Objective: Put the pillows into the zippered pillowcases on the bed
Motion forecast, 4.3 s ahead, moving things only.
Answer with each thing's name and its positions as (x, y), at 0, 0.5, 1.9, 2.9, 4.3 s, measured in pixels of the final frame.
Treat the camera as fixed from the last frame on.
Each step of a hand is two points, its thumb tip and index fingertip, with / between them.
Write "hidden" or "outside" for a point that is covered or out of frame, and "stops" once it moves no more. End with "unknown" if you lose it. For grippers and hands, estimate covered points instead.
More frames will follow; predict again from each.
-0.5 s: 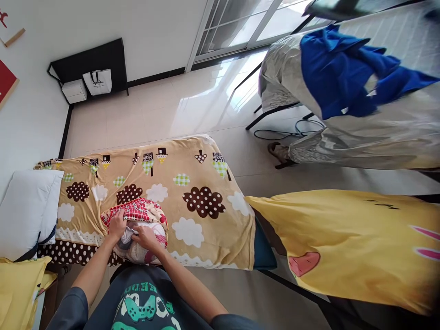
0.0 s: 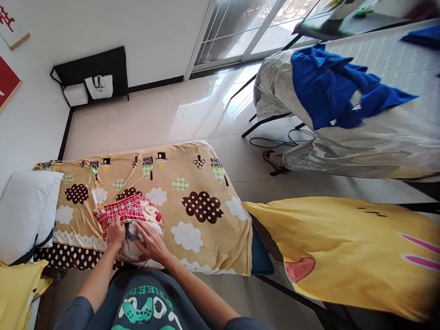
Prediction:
red plaid pillowcase with puppy print: (127, 212) (125, 212) (125, 212) (131, 236) (135, 249)
left hand: (120, 223)/(122, 219) (126, 224)/(125, 222) (123, 239)/(124, 237) (102, 235)/(102, 231) (86, 238)/(84, 243)
right hand: (137, 241)/(135, 225) (132, 240)/(129, 229) (141, 252)/(135, 250) (173, 221)/(168, 223) (190, 217)/(184, 218)

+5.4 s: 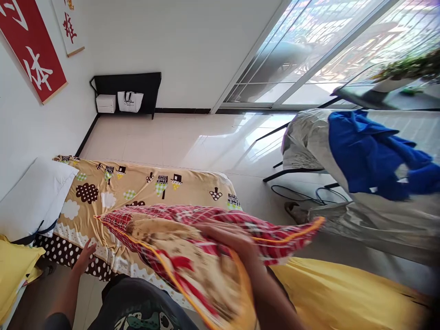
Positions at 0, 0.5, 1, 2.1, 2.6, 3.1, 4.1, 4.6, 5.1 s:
red plaid pillowcase with puppy print: (192, 247) (190, 239) (134, 218) (166, 227) (148, 226) (153, 240) (125, 225) (146, 232) (175, 251)
left hand: (97, 242)/(95, 235) (92, 193)/(92, 192) (116, 185)/(110, 191) (111, 217)/(110, 216) (80, 196)/(83, 204) (148, 205)/(146, 200) (37, 179)/(50, 187) (21, 183)/(32, 188) (152, 231)/(155, 233)

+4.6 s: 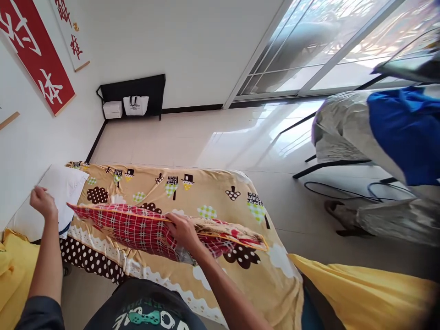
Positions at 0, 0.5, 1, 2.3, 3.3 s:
red plaid pillowcase with puppy print: (151, 231) (180, 249) (105, 235) (157, 242) (166, 229)
left hand: (37, 185)/(46, 190) (157, 230)/(160, 231) (132, 222)/(130, 231) (141, 183)/(138, 195) (111, 183)/(110, 185)
right hand: (165, 220)/(163, 225) (162, 230)/(161, 232) (190, 221)/(182, 223) (182, 252)/(179, 260) (198, 205)/(202, 214)

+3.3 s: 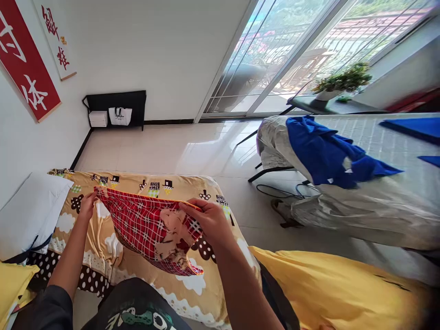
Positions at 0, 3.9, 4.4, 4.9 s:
red plaid pillowcase with puppy print: (151, 229) (152, 206) (146, 224) (146, 224)
left hand: (100, 187)/(98, 190) (78, 190)/(78, 191) unknown
right hand: (177, 203)/(180, 212) (224, 208)/(221, 209) (213, 273)/(209, 269) (202, 277)/(200, 278)

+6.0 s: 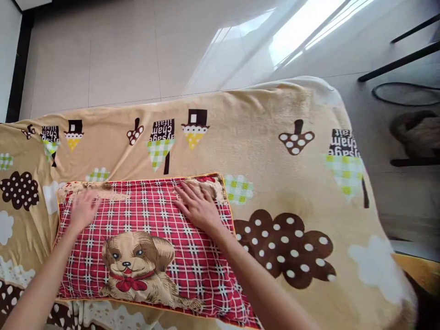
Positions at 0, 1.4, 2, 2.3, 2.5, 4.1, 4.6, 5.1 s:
red plaid pillowcase with puppy print: (148, 249) (146, 246) (146, 236) (141, 236) (138, 238) hidden hidden hidden
left hand: (103, 203)/(101, 192) (81, 209)/(78, 197) (100, 259)/(96, 246) (67, 279)/(61, 261) (45, 276)/(33, 262) unknown
right hand: (170, 201)/(169, 186) (202, 201)/(207, 191) (179, 268)/(184, 258) (226, 305)/(226, 280) (255, 301)/(254, 275) unknown

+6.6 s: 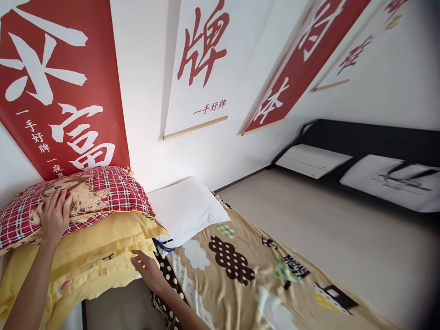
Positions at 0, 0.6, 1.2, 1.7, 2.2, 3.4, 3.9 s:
left hand: (68, 203)/(66, 189) (69, 208)/(68, 192) (81, 251)/(83, 245) (39, 242)/(58, 232) (58, 203)/(62, 198) (78, 261)/(86, 257) (47, 245)/(52, 239)
right hand: (131, 256)/(128, 251) (120, 251)/(120, 257) (120, 254)/(118, 258) (131, 225)/(121, 225) (115, 194)/(115, 197) (118, 253)/(116, 244) (126, 226)/(127, 238)

